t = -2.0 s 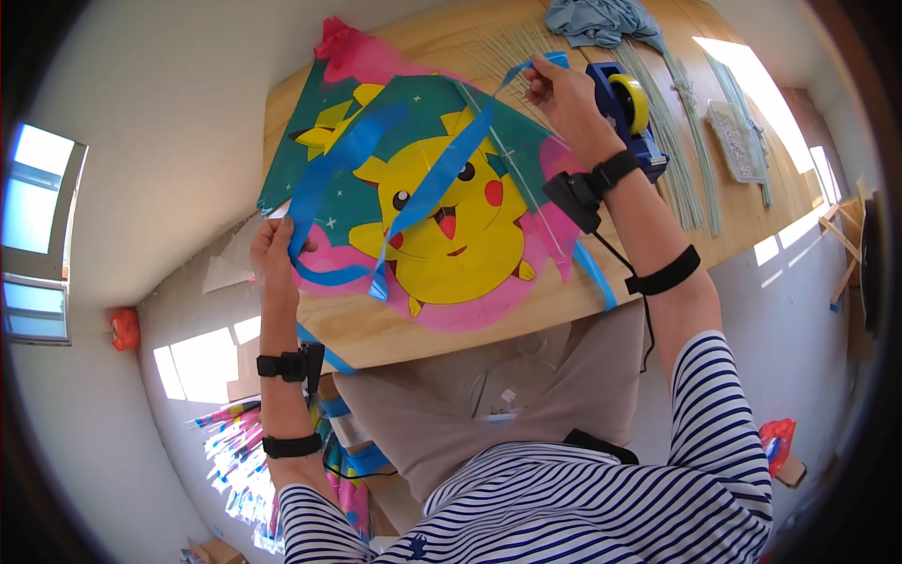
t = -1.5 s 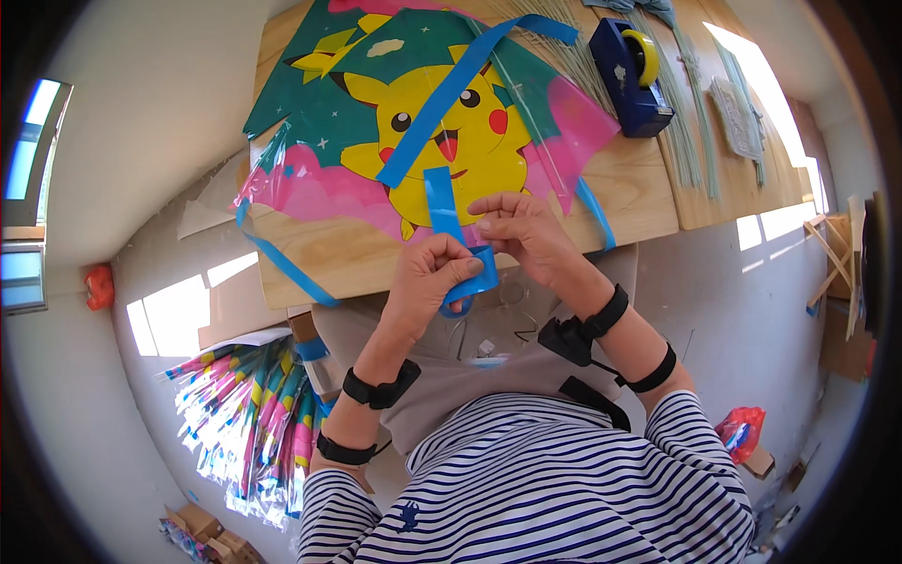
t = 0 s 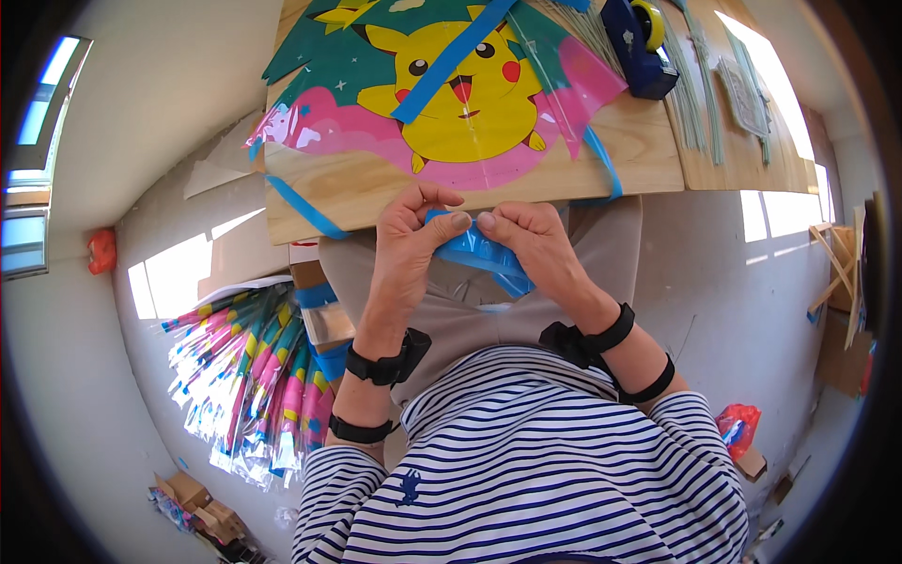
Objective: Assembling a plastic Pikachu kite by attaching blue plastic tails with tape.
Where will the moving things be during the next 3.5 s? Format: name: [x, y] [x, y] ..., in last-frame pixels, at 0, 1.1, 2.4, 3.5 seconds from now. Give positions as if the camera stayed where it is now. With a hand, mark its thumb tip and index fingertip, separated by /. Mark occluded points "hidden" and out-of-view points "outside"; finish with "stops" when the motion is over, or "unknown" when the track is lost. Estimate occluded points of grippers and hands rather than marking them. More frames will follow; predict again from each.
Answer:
blue plastic tail strip: [476, 251] [488, 242] [489, 241] [458, 266]
left hand: [464, 215]/[452, 194] [461, 256]/[454, 240] [483, 281]/[476, 266] [366, 283]/[364, 269]
right hand: [480, 223]/[495, 242] [505, 221]/[503, 214] [525, 230]/[527, 214] [554, 265]/[556, 254]

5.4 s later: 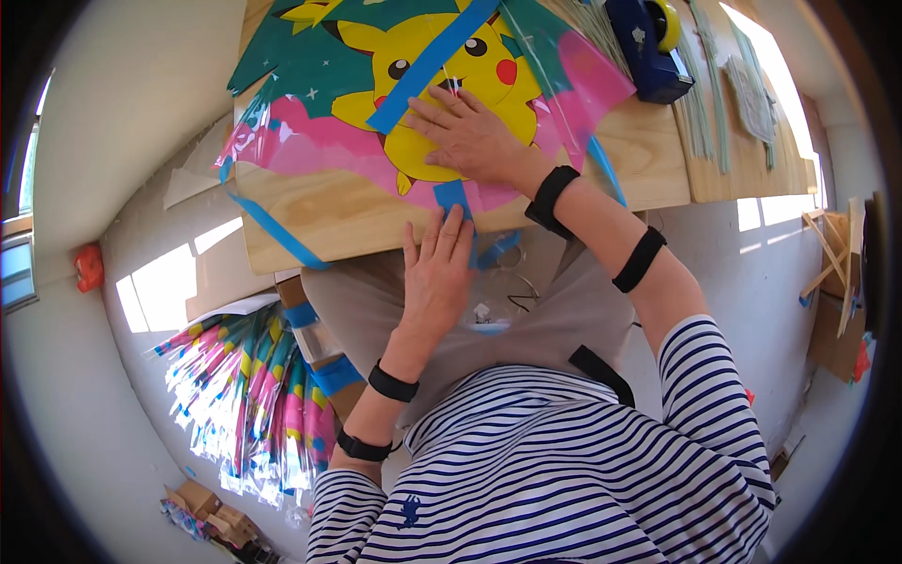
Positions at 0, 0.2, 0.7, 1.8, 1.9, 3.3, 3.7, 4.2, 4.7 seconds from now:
right hand: [428, 155]/[413, 118] [419, 142]/[408, 98] [425, 148]/[414, 102] unknown

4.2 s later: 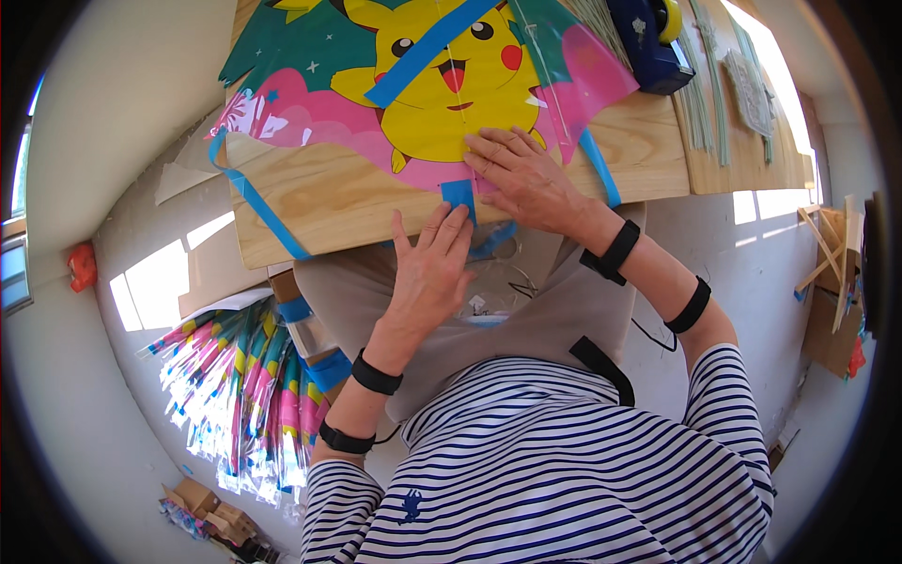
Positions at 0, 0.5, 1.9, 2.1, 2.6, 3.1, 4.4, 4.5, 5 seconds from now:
left hand: [467, 274]/[469, 225] [467, 276]/[469, 224] [463, 261]/[456, 216] stops
right hand: [489, 198]/[469, 155] [491, 200]/[467, 162] [650, 82]/[663, 70] [683, 62]/[678, 66] [674, 55]/[673, 60] [676, 73]/[673, 73] [659, 85]/[660, 84] [659, 83]/[659, 82] [653, 97]/[654, 99]

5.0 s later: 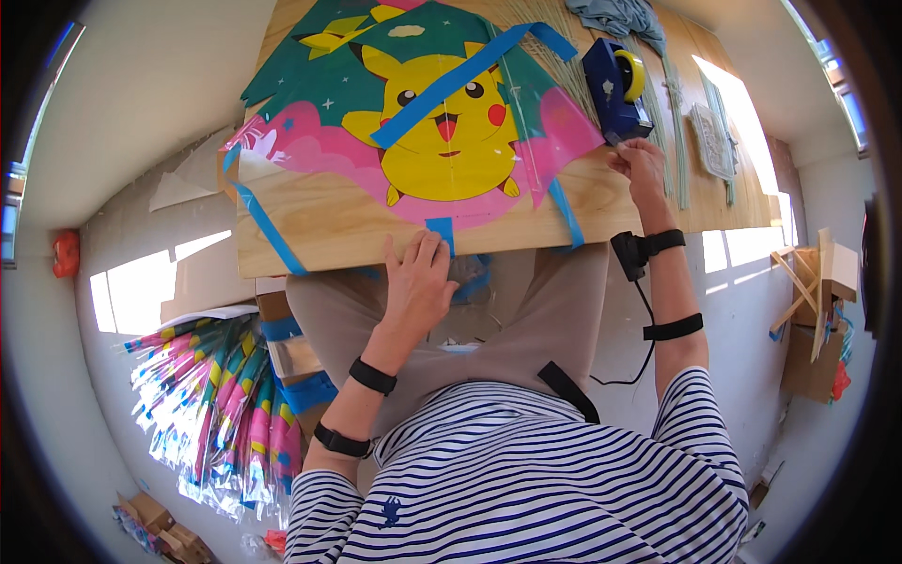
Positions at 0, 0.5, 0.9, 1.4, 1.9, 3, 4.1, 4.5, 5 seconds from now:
right hand: [620, 150]/[620, 152] [443, 206]/[442, 204] [435, 208]/[434, 206] [438, 208]/[436, 206] [437, 208]/[435, 204] [438, 209]/[442, 195] [641, 112]/[638, 119] [642, 129]/[639, 133] [646, 147]/[638, 145]

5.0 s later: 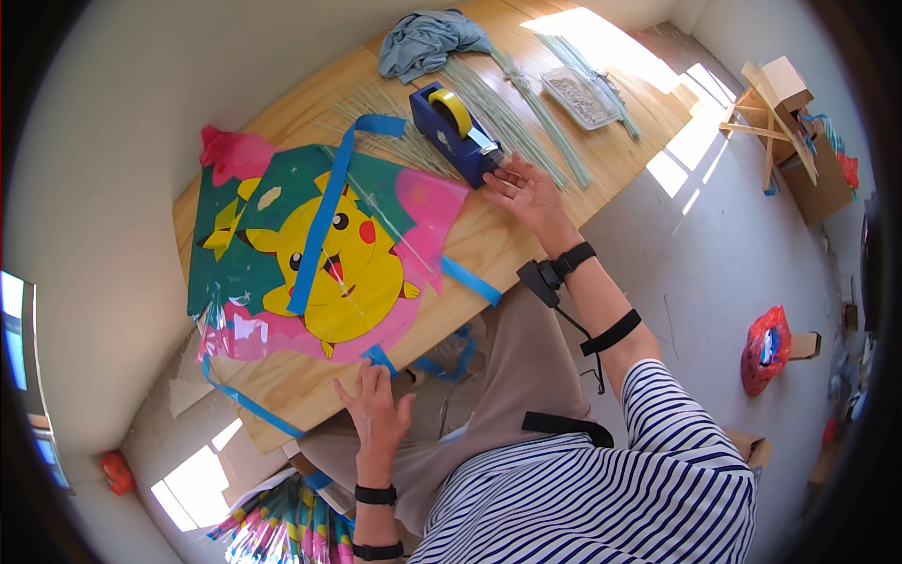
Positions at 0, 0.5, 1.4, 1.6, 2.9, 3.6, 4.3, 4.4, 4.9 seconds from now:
right hand: [513, 161]/[507, 163] [501, 164]/[502, 163] [495, 164]/[495, 167] [501, 166]/[500, 170] [372, 331]/[372, 331] [373, 328]/[373, 328] [385, 332]/[382, 321] [378, 329]/[377, 315] [381, 327]/[385, 317]

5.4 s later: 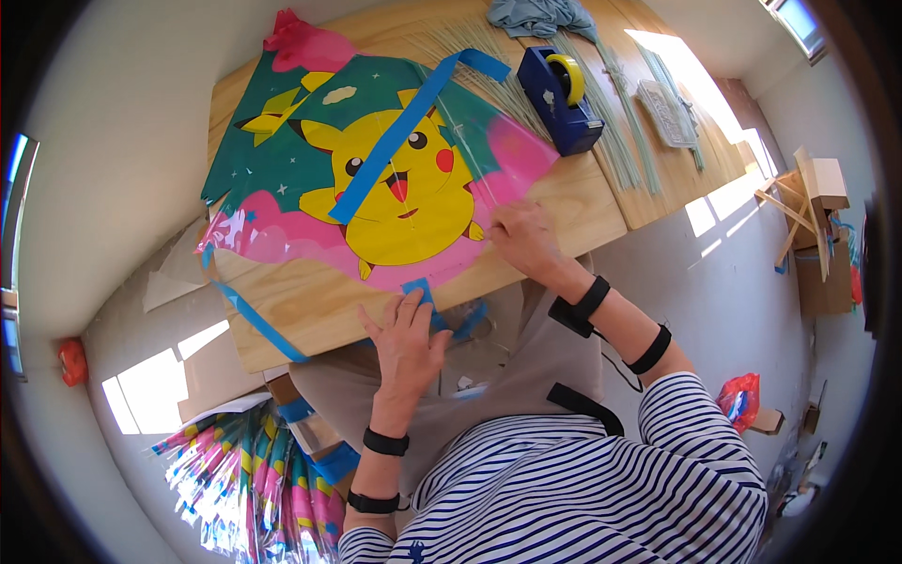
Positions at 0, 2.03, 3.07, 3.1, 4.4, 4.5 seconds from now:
blue plastic tail strip: [399, 133] [405, 127] [411, 145] [422, 160] [447, 319] [450, 314]
left hand: [444, 336]/[430, 308] [352, 214]/[336, 206] [385, 236]/[375, 228] [398, 259]/[388, 253] [449, 311]/[430, 298] [451, 312]/[430, 294]
right hand: [490, 234]/[498, 230] [476, 292]/[488, 290] [456, 270]/[463, 270] [456, 253]/[459, 255] [459, 335]/[467, 327] [462, 327]/[471, 327]

